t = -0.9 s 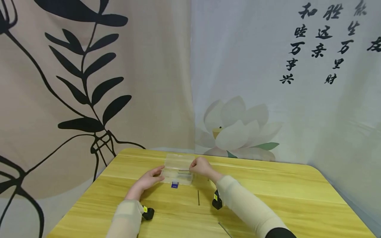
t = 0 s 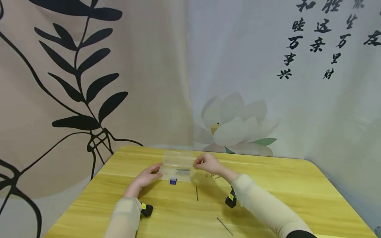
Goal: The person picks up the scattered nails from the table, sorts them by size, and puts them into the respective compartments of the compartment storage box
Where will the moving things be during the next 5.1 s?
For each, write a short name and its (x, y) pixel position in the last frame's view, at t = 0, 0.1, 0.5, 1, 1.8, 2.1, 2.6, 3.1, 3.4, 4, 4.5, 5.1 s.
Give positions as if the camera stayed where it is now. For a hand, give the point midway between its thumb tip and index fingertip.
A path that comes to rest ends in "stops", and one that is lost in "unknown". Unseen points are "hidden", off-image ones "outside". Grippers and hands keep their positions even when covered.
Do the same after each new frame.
long dark nail: (224, 226) (224, 226) (224, 226) (224, 226) (223, 225) (217, 222) (216, 221) (211, 210) (209, 190) (207, 167) (201, 168) (184, 164)
right hand: (191, 166) (194, 169) (207, 197) (215, 220) (215, 217) (215, 214) (214, 214) (211, 203) (209, 186) (208, 164) (202, 166) (187, 162)

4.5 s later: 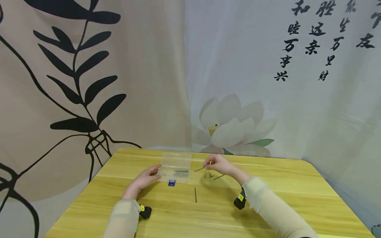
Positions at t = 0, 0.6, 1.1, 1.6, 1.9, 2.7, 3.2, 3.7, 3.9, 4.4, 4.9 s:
long dark nail: (199, 169) (182, 166) (178, 168) (178, 171) hidden hidden hidden hidden hidden hidden hidden
right hand: (200, 167) (185, 164) (180, 167) (178, 168) (181, 166) (218, 167) (220, 174) stops

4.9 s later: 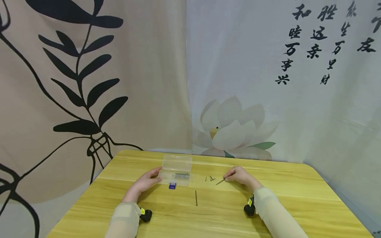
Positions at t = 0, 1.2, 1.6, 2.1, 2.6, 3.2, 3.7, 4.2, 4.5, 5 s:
long dark nail: (221, 182) (222, 166) (221, 156) (217, 155) (206, 159) (188, 166) (183, 171) hidden hidden hidden
right hand: (221, 178) (223, 166) (222, 157) (218, 155) (208, 159) (190, 165) (185, 168) (186, 169) (191, 170) (193, 189)

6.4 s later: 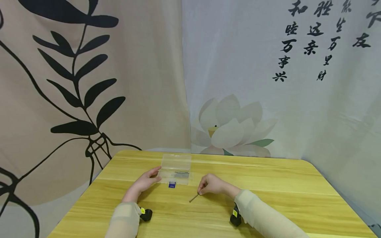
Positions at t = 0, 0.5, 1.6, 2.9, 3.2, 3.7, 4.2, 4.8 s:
long dark nail: (195, 198) (195, 197) (196, 169) (189, 165) (185, 165) (181, 166) (179, 166) (179, 170)
right hand: (195, 193) (196, 192) (198, 166) (191, 162) (188, 163) (183, 165) (181, 165) (180, 168)

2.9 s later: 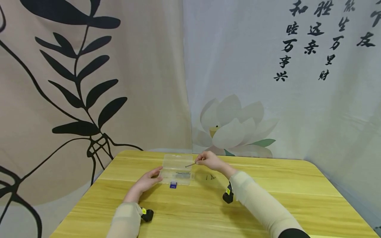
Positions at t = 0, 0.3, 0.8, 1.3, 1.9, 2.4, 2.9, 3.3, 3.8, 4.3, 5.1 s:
long dark nail: (190, 165) (186, 166) (182, 166) (181, 166) (180, 170) hidden hidden hidden hidden hidden hidden
right hand: (192, 162) (189, 163) (184, 165) (182, 165) (181, 168) (183, 166) (199, 163) (207, 169) (213, 174) stops

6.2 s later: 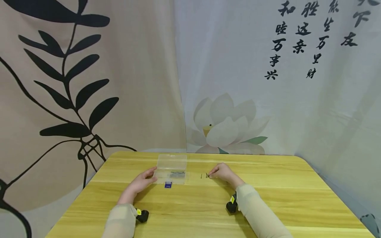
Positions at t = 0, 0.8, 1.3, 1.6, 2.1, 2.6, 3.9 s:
short dark nail: (208, 176) (209, 175) (210, 163) (210, 156) (206, 154) (198, 160) (182, 173)
right hand: (206, 176) (206, 174) (207, 164) (207, 156) (203, 155) (195, 160) (178, 174)

